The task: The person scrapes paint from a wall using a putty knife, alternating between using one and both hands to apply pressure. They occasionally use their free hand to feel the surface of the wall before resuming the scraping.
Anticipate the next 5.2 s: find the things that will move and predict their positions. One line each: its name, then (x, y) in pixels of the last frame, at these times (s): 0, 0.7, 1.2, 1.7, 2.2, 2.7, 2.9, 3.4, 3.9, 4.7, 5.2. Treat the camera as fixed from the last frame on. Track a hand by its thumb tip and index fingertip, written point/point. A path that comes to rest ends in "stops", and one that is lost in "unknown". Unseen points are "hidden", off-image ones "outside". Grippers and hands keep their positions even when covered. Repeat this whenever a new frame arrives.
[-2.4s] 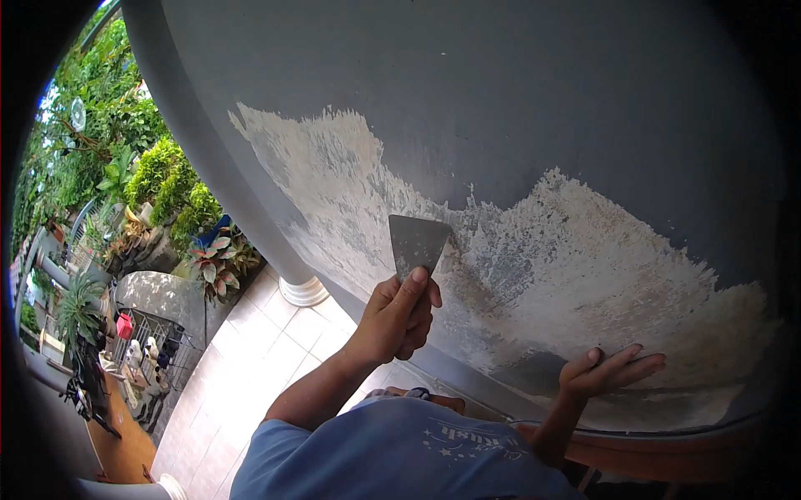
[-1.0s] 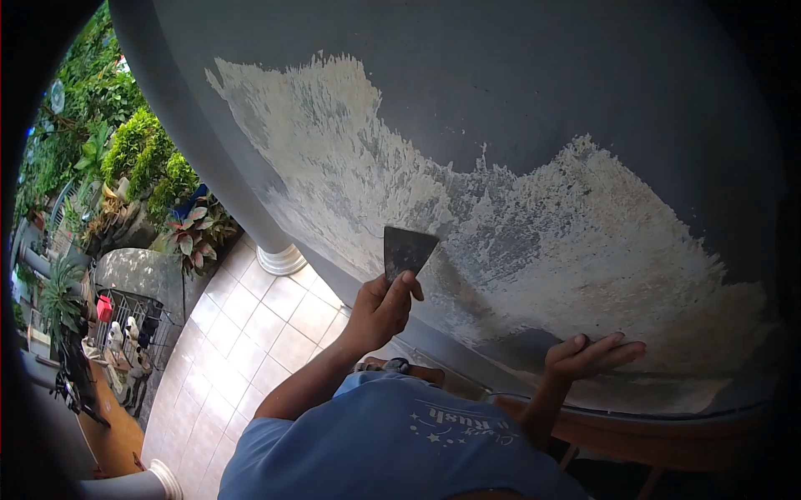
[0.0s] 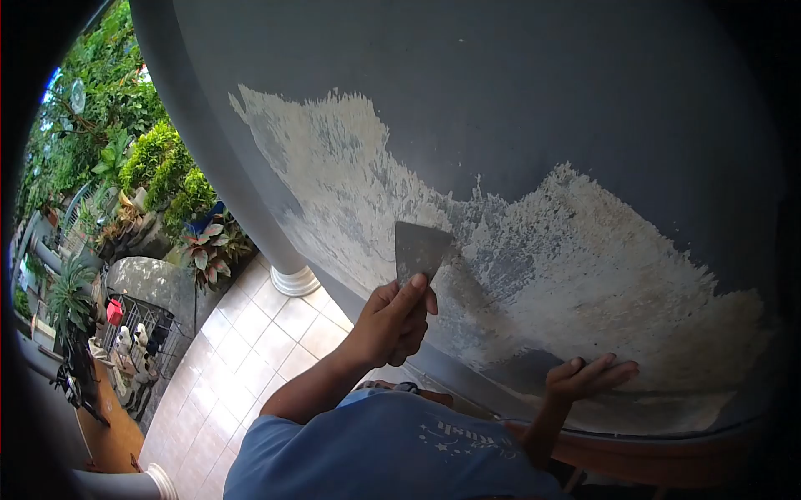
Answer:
metal putty knife: (418, 255) (426, 220) (420, 226) (415, 216) (399, 181) (373, 172) (369, 193) (356, 192) (344, 175) (354, 189) (362, 201)
left hand: (416, 270)/(430, 306) (417, 245)/(441, 288) (418, 245)/(440, 286) (414, 234)/(434, 277) (395, 201)/(423, 245) (372, 188)/(398, 231) (374, 209)/(393, 248) (378, 215)/(411, 219) (346, 187)/(374, 231) (357, 205)/(376, 247) (359, 229)/(383, 246)

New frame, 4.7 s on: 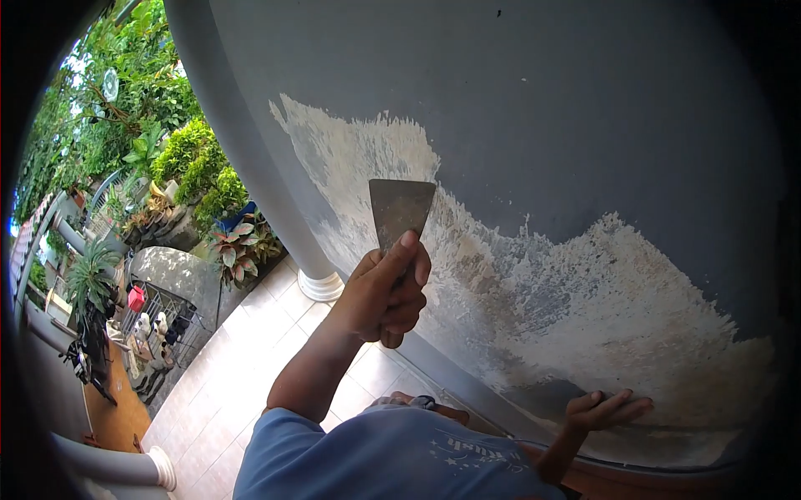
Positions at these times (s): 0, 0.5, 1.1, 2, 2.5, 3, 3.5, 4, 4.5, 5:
metal putty knife: (399, 215) (406, 227) (404, 216) (402, 204) (419, 213) (404, 186) (407, 196) (410, 217) (436, 212) (464, 224)
left hand: (401, 232)/(417, 275) (402, 255)/(424, 273) (397, 240)/(405, 277) (381, 212)/(430, 257) (418, 241)/(428, 263) (401, 211)/(415, 254) (405, 222)/(414, 267) (406, 240)/(415, 284) (436, 236)/(448, 277) (460, 252)/(471, 296)

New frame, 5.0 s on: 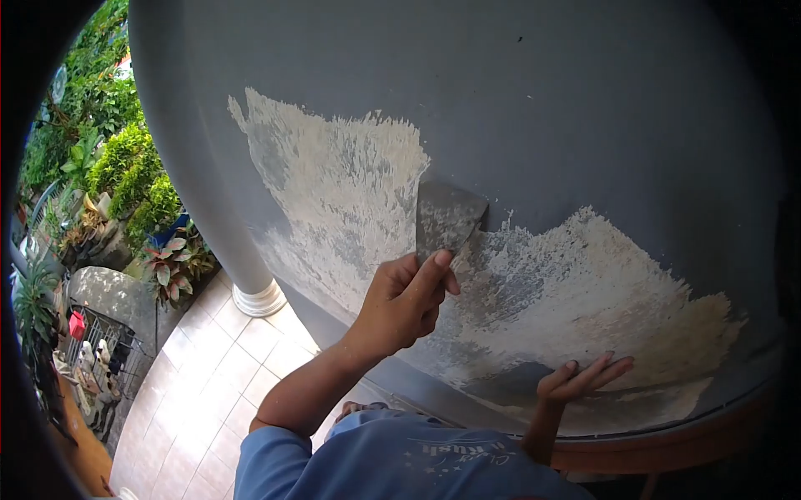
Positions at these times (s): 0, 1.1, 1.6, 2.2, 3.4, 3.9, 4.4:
metal putty knife: (443, 224) (541, 268) (548, 284) (517, 263) (526, 278) (518, 265) (523, 288)
left hand: (441, 250)/(452, 291) (458, 312)/(478, 266) (445, 246)/(419, 189) unknown
right hand: (579, 363)/(614, 351) (518, 349)/(547, 306) (516, 346)/(533, 310) (516, 345)/(532, 311) (514, 349)/(528, 319) (513, 331)/(530, 300) (511, 345)/(521, 318)

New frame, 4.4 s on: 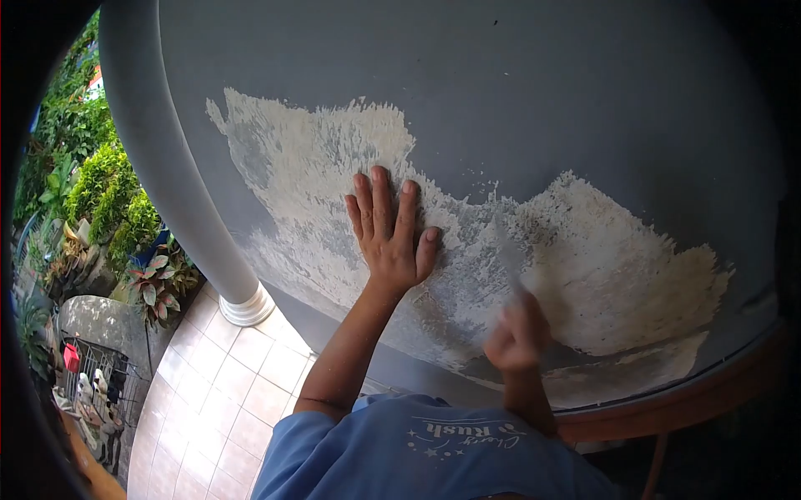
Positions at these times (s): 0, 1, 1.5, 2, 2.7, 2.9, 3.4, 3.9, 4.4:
metal putty knife: (511, 256) (543, 275) (519, 257) (500, 245) (490, 229) (541, 283) (536, 274) (513, 248) (493, 234)
right hand: (507, 314)/(513, 285) (512, 322)/(525, 289) (512, 320)/(522, 288) (504, 315)/(515, 283) (492, 301)/(497, 268) (505, 313)/(520, 283) (505, 320)/(521, 286) (505, 319)/(521, 284) (501, 309)/(511, 274)

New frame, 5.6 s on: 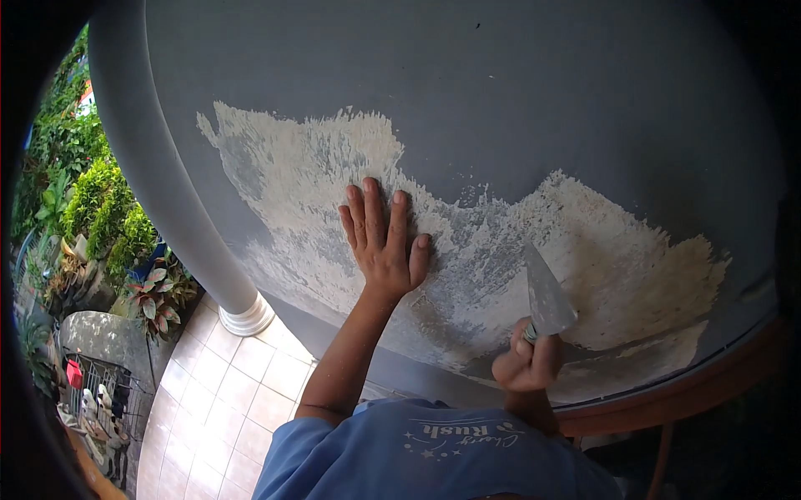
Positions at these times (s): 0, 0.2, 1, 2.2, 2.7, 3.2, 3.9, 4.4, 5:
metal putty knife: (546, 297) (533, 258) (507, 262) (577, 299) (579, 287) (539, 252) (519, 241) (540, 266) (516, 234)
right hand: (517, 331)/(528, 298) (516, 322)/(529, 288) (502, 319)/(512, 287) (534, 321)/(551, 287) (537, 331)/(553, 300) (531, 321)/(542, 290) (521, 312)/(532, 280) (523, 323)/(539, 288) (523, 305)/(532, 267)

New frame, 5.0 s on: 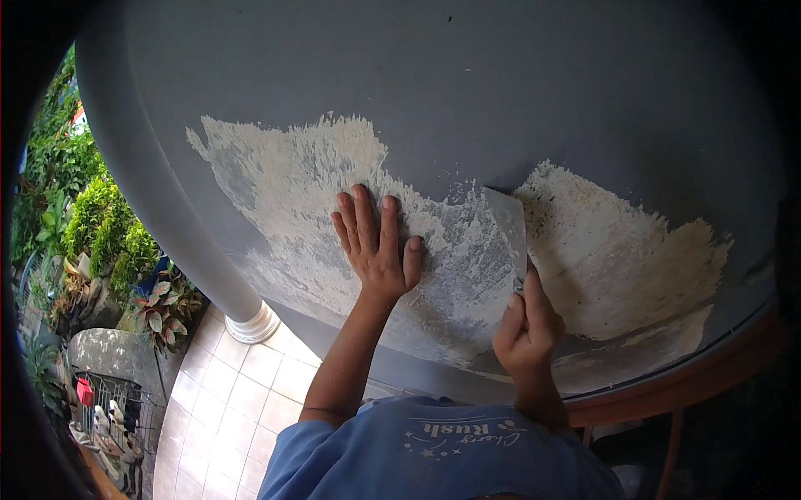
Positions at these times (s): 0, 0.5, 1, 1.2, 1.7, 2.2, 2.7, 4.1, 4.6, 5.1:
metal putty knife: (509, 229) (497, 231) (515, 254) (529, 262) (487, 236) (476, 236) (475, 235) (470, 227) (465, 237) (463, 223)
right hand: (520, 300)/(527, 262) (513, 305)/(522, 271) (514, 312)/(526, 278) (515, 312)/(530, 279) (497, 305)/(507, 269) (497, 320)/(514, 279) (482, 341)/(493, 325) (483, 333)/(498, 306) (471, 340)/(485, 329) (473, 335)/(486, 320)

